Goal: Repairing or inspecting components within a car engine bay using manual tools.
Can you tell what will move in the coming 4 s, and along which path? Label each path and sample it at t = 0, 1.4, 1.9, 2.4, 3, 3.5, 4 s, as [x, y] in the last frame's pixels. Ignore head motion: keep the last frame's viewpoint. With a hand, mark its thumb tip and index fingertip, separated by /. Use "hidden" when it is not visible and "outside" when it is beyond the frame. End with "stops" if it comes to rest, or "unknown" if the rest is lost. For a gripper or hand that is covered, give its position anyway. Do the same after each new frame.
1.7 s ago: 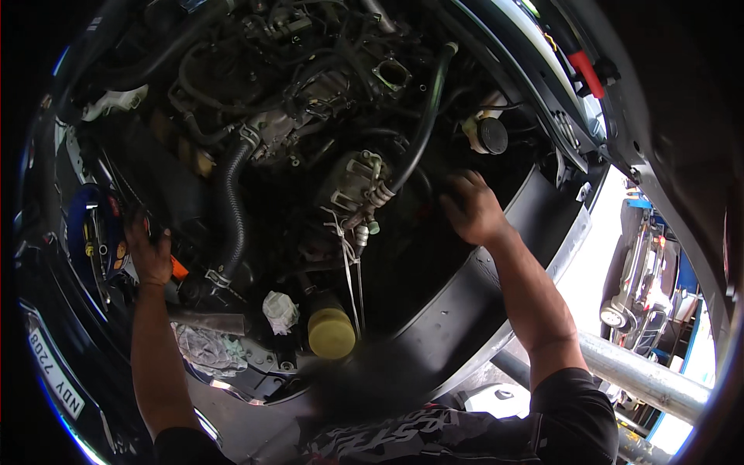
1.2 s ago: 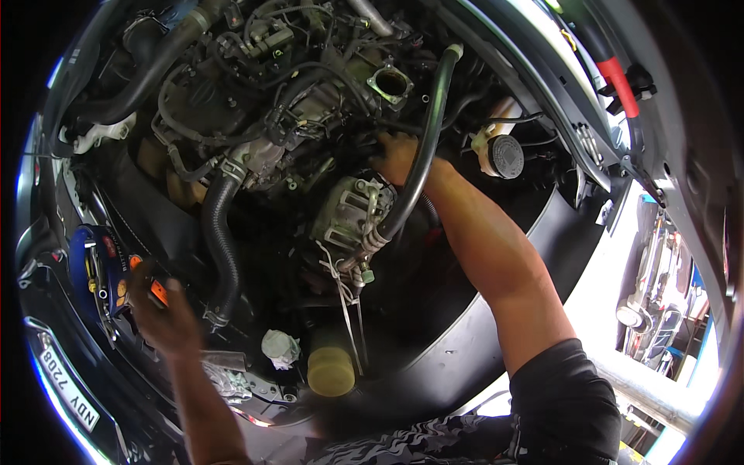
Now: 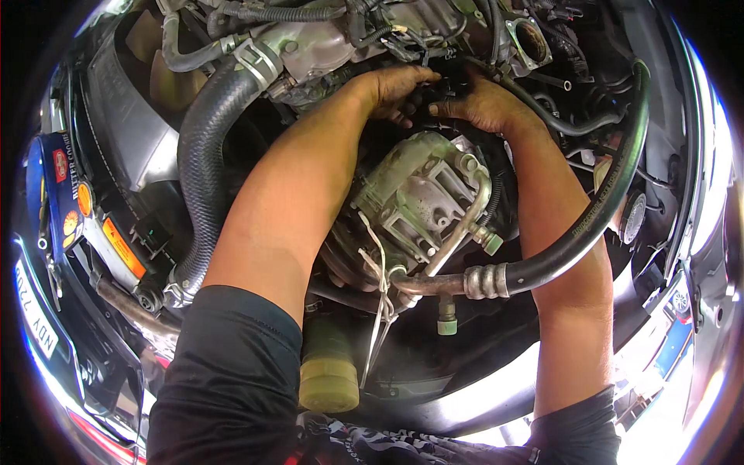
left hand: [439, 78]/[438, 95] [433, 91]/[420, 80] [435, 91]/[429, 94] [437, 88]/[428, 87] [440, 94]/[423, 71] [433, 81]/[445, 92] [406, 75]/[417, 81]

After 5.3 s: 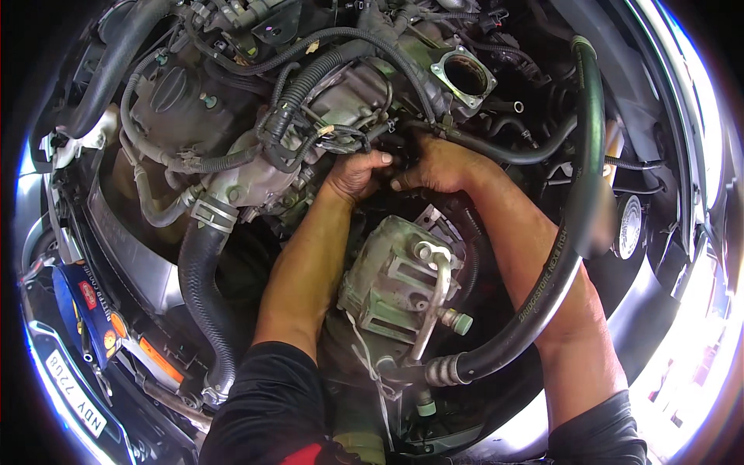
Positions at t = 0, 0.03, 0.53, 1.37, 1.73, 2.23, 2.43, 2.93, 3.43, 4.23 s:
metal pipe with flattened end: [177, 403] [177, 403] [177, 403] [177, 403] [177, 403] [177, 403] [177, 403] [177, 403] [219, 420] [83, 354]
left hand: [389, 158]/[400, 134] [390, 157]/[401, 134] [389, 158]/[398, 137] [353, 267]/[341, 248] [205, 395]/[193, 383] outside outside [242, 437]/[225, 428] [200, 420]/[192, 408] [68, 370]/[52, 349]
right hand: [398, 187]/[398, 132] [397, 188]/[399, 133] [400, 190]/[403, 134] [400, 171]/[408, 131] [477, 214]/[487, 168] [546, 410]/[565, 380] [514, 456]/[527, 442] outside outside outside

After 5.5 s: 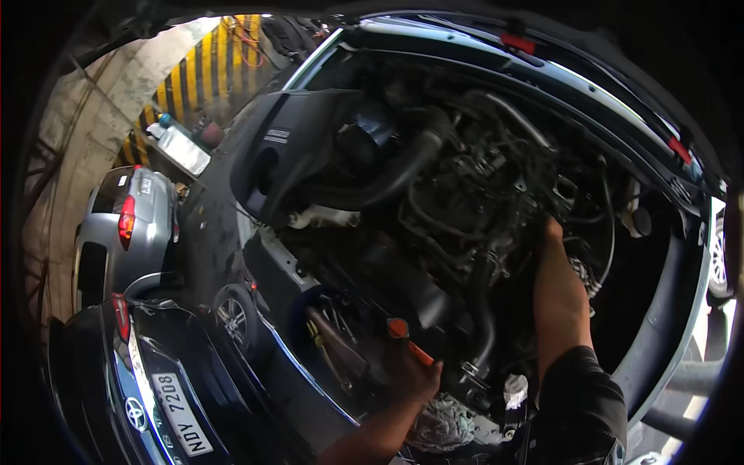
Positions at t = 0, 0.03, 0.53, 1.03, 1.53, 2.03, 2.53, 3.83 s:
left hand: [440, 359]/[405, 333] [441, 359]/[404, 333] [452, 368]/[417, 339] [448, 371]/[414, 342] [447, 372]/[413, 343] [438, 369]/[405, 344] [439, 370]/[408, 344] [450, 367]/[422, 343]

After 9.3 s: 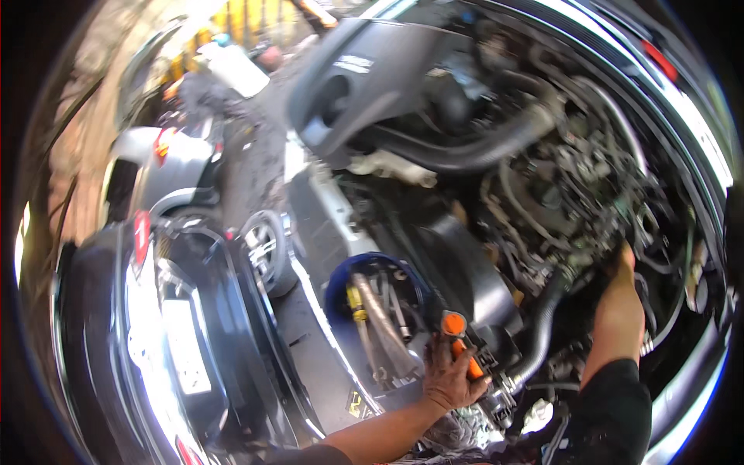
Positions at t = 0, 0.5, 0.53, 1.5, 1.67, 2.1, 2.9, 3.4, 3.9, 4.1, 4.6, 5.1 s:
left hand: [486, 378]/[474, 345] [484, 380]/[468, 347] [483, 380]/[468, 347] [484, 378]/[467, 347] [485, 379]/[467, 347] [484, 379]/[467, 346] [482, 366]/[463, 339] [478, 346]/[459, 319] [468, 338]/[450, 313] [481, 412]/[466, 384] outside/[448, 460] outside
right hand: [621, 235]/[613, 234] [614, 235]/[608, 238] [614, 236]/[608, 238] [613, 237]/[607, 239] [614, 236]/[608, 237] [612, 236]/[604, 236] [625, 286]/[625, 279] outside outside unknown

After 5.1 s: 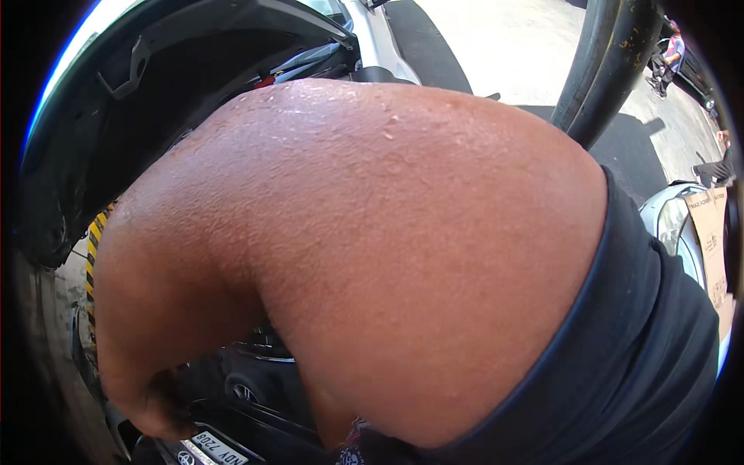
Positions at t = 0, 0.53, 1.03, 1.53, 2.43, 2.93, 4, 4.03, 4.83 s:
chrome ratchet wrench: hidden hidden hidden hidden hidden hidden [256, 243] [263, 239] [289, 169]
left hand: [298, 295]/[294, 286] [324, 288]/[320, 276] [319, 332]/[315, 334] [232, 316]/[236, 312] [217, 288]/[218, 290] [217, 292]/[215, 295] [243, 242]/[239, 243] [257, 232]/[254, 234] [276, 186]/[276, 188]
right hand: [220, 390]/[224, 368] [201, 449]/[205, 434] [310, 315]/[306, 312] [345, 276]/[349, 265] [329, 261]/[333, 249] [328, 251]/[334, 241] [285, 247]/[266, 234] [286, 247]/[268, 235] [293, 166]/[294, 171]

